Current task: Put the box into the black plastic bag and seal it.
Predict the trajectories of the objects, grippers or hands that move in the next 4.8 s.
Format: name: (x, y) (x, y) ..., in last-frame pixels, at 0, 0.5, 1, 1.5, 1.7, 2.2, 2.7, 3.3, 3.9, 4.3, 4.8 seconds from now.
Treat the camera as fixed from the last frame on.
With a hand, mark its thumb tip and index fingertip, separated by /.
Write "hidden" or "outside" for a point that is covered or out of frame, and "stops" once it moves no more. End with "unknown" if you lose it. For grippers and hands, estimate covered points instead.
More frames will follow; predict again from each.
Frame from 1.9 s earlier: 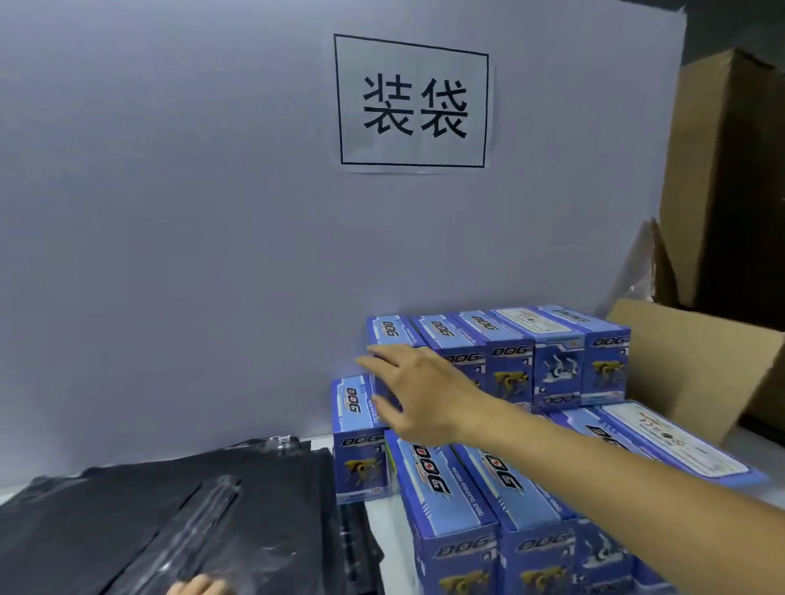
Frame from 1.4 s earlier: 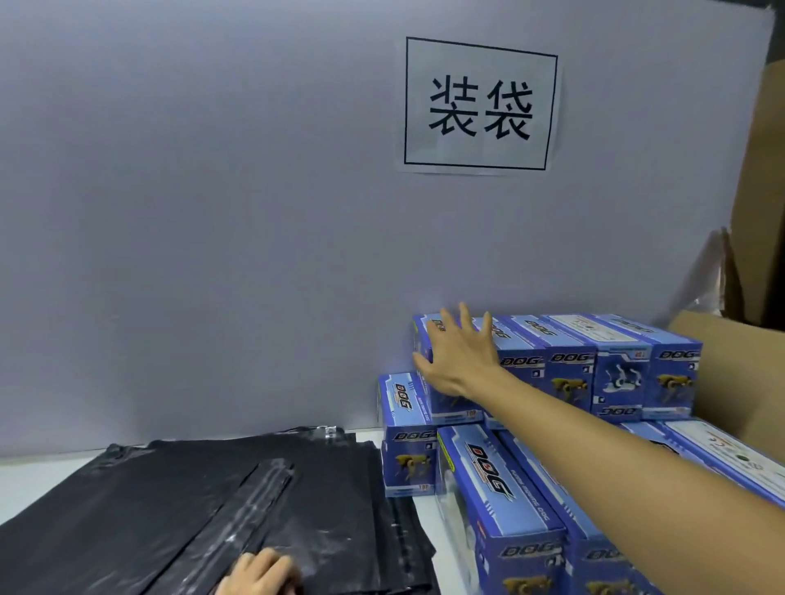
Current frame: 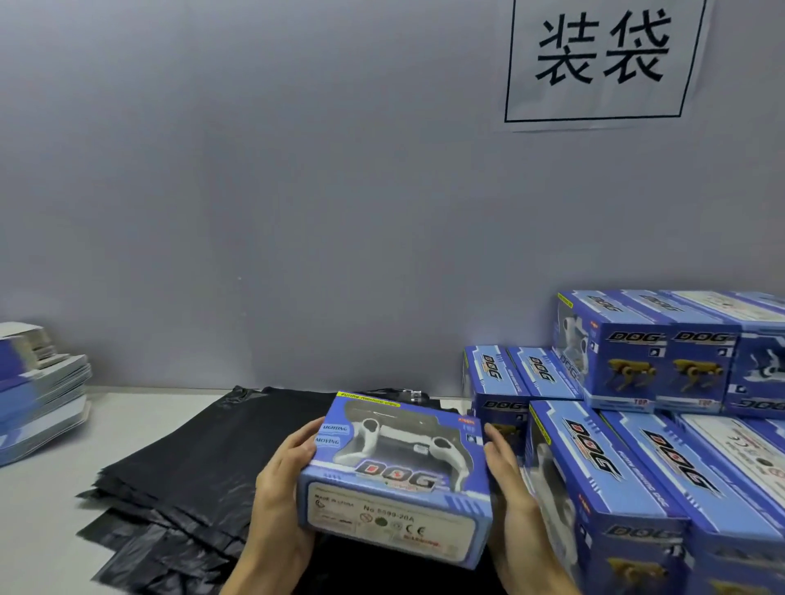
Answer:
blue robot dog toy box: (396, 478) (433, 470) (440, 469) (435, 447) (429, 451) (420, 506) (421, 485) (407, 490) (423, 493) (438, 483) (395, 487)
black plastic mailer bag: (233, 460) (233, 460) (276, 453) (284, 459) (281, 461) (287, 445) (282, 442) (280, 451) (313, 455) (343, 441) (304, 448)
left hand: (314, 445)/(334, 419) (283, 470)/(297, 453) (336, 493)/(321, 481) (349, 507)/(342, 476) (332, 487)/(331, 495) (300, 458)/(306, 462) (320, 467)/(323, 456) (330, 454)/(341, 448) (367, 462)/(383, 458) (294, 442)/(287, 464) (322, 438)/(333, 444)
right hand: (480, 445)/(473, 420) (496, 433)/(508, 406) (500, 435)/(509, 396) (487, 437)/(523, 401) (489, 437)/(517, 402) (488, 441)/(475, 448) (483, 439)/(494, 434) (441, 468)/(478, 454) (446, 456)/(483, 433) (464, 457)/(505, 445) (420, 484)/(452, 442)

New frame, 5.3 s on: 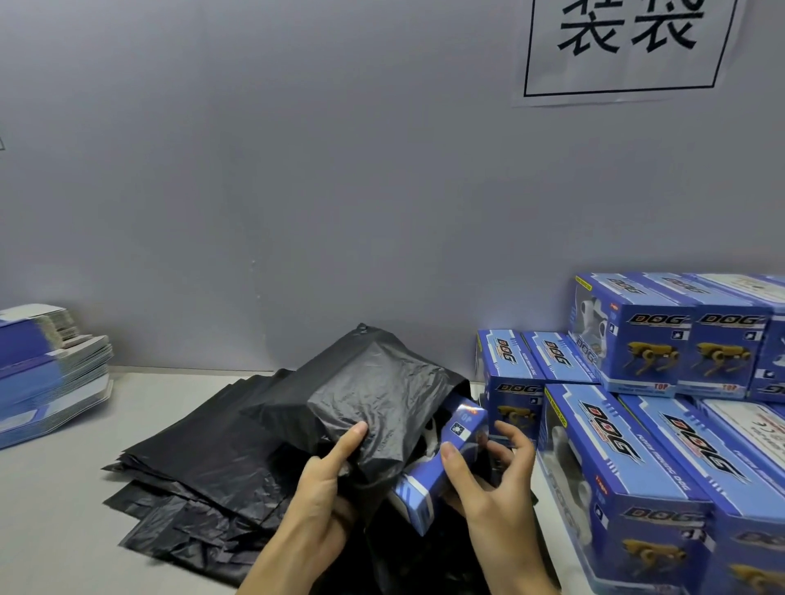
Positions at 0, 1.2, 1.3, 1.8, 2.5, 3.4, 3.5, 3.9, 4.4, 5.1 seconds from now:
black plastic mailer bag: (356, 402) (418, 434) (421, 437) (432, 421) (401, 445) (400, 467) (399, 468) (403, 460) (405, 458) (400, 453)
left hand: (370, 428)/(383, 431) (417, 466)/(409, 454) (423, 477)/(414, 460) (425, 477)/(414, 454) (336, 423)/(351, 422) (285, 514)/(342, 506) (286, 515)/(341, 506) (334, 486)/(344, 484) (338, 508)/(345, 504) (328, 429)/(338, 438)
right hand: (445, 458)/(479, 418) (449, 466)/(444, 446) unknown

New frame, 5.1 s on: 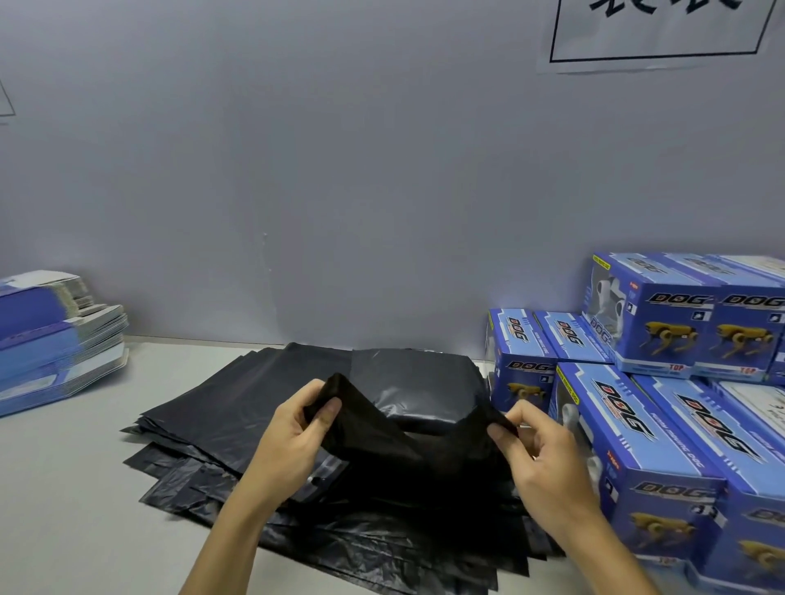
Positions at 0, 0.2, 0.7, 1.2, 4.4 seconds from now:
left hand: (340, 398)/(350, 407) (338, 388)/(346, 405) (362, 426)/(359, 445) (365, 423)/(378, 411) unknown
right hand: (488, 424)/(499, 443) (497, 417)/(511, 443) (485, 451)/(490, 467) (487, 457)/(464, 436) unknown

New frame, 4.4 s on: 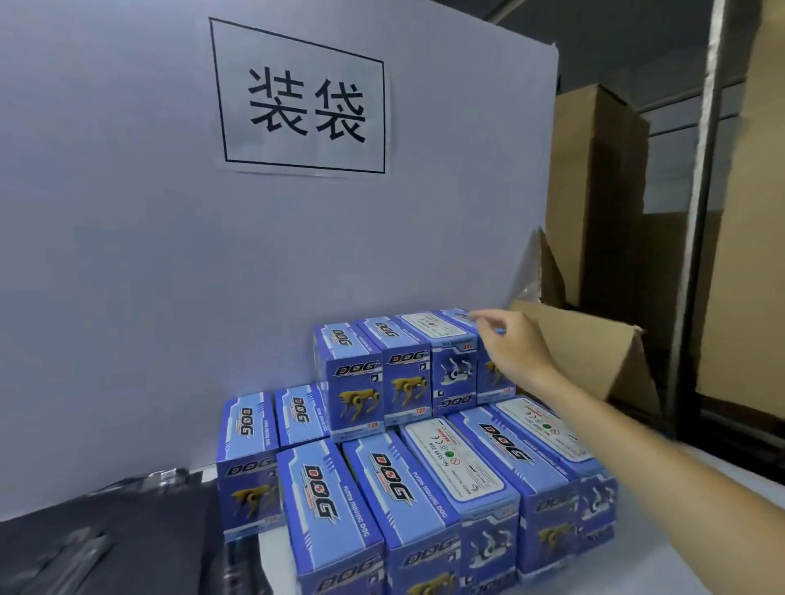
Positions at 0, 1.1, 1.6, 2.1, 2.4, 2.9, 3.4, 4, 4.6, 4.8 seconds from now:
blue robot dog toy box: (348, 380) hidden (172, 431) outside outside (120, 572) (141, 573) outside outside outside
black plastic mailer bag: (49, 550) (49, 550) (49, 550) (49, 550) (49, 550) (49, 550) outside outside outside outside

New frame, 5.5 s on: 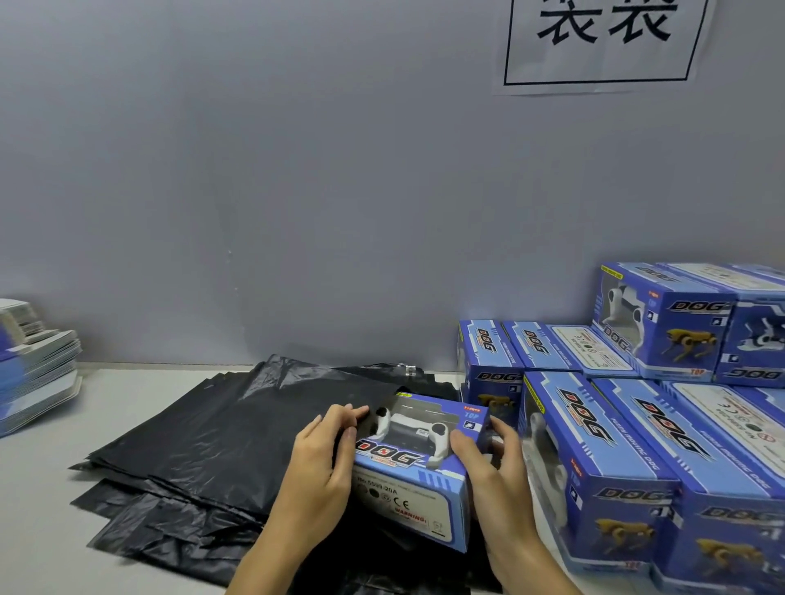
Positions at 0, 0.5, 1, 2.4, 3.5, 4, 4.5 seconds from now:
blue robot dog toy box: (420, 467) (430, 457) (407, 450) (460, 434) hidden hidden hidden
black plastic mailer bag: (270, 423) (332, 392) (315, 387) (378, 393) (382, 431) (418, 424) (426, 420)
left hand: (349, 426)/(359, 436) (314, 402)/(310, 402) (297, 395)/(289, 417) (381, 441)/(386, 438) (377, 432)/(380, 444) (396, 426)/(404, 434) (407, 458)/(402, 439)
right hand: (452, 432)/(477, 417) (457, 427)/(492, 416) (444, 437)/(477, 409) (426, 441)/(453, 418) (425, 462)/(426, 455) unknown

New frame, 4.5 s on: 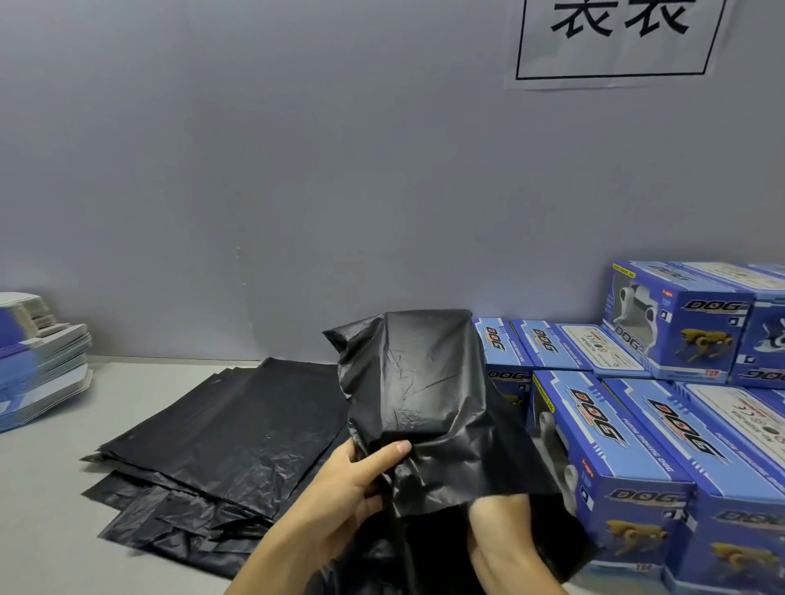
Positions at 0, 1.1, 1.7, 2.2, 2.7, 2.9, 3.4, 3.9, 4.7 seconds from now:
black plastic mailer bag: (435, 417) (390, 434) (389, 419) (392, 435) (389, 444) (391, 444) (395, 441) (394, 438) (399, 392)
left hand: (415, 455)/(410, 436) (302, 488)/(334, 486) (299, 412)/(302, 406) (303, 417)/(317, 402) (320, 440)/(309, 461) (323, 442)/(315, 460) (321, 441)/(357, 414) (363, 423)/(353, 398) (350, 407)/(364, 423)
right hand: (454, 458)/(465, 445) (509, 501)/(454, 512) (477, 423)/(464, 404) (486, 420)/(488, 437) (476, 451)/(495, 481) (463, 459)/(475, 490) (450, 482)/(441, 440) (425, 449)/(427, 416) (432, 431)/(453, 385)

